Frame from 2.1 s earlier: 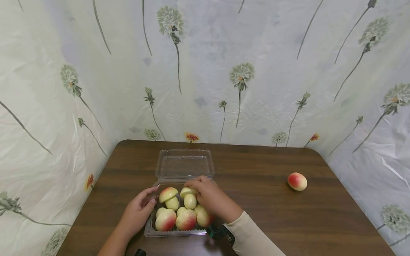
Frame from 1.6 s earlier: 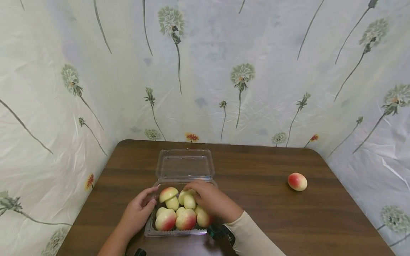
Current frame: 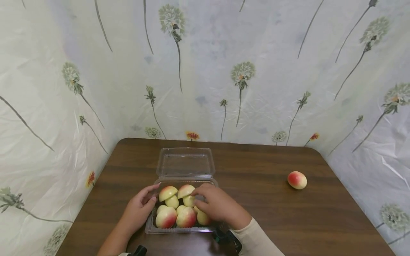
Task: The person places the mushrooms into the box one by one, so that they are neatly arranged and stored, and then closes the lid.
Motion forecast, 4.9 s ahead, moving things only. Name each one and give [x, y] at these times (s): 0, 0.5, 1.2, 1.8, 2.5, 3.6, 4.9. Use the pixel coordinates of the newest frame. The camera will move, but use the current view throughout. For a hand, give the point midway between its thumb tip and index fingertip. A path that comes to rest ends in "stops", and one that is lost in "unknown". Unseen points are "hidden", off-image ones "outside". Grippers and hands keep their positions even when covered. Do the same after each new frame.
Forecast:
right hand: [202, 196] [224, 182] [242, 183] [259, 184] [275, 183] [300, 178] [303, 178]

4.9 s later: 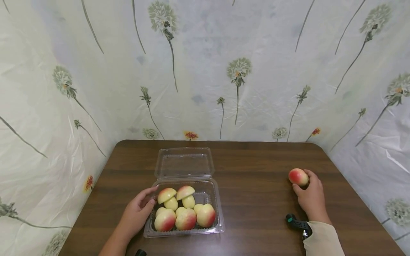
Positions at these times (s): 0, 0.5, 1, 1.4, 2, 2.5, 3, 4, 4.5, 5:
yellow toy mushroom with red-tipped cap: [299, 177] [298, 178] [294, 177] [286, 176] [269, 179] [261, 181] [251, 183] [233, 185] [224, 186] [218, 185]
right hand: [305, 175] [304, 176] [299, 175] [292, 173] [277, 174] [269, 175] [259, 178] [242, 180] [233, 180] [227, 180]

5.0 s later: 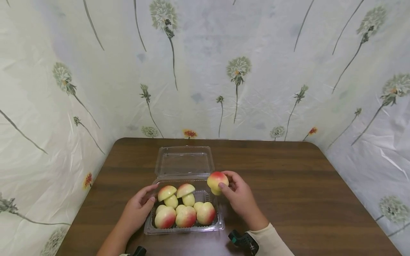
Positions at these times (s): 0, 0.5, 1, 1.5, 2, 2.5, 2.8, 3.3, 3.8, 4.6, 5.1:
yellow toy mushroom with red-tipped cap: [217, 183] [210, 186] [206, 189] [205, 189] [204, 191] stops
right hand: [226, 178] [218, 180] [215, 184] [214, 185] [217, 181] [215, 187] [219, 181] [234, 166] [233, 161] [237, 158] [230, 177]

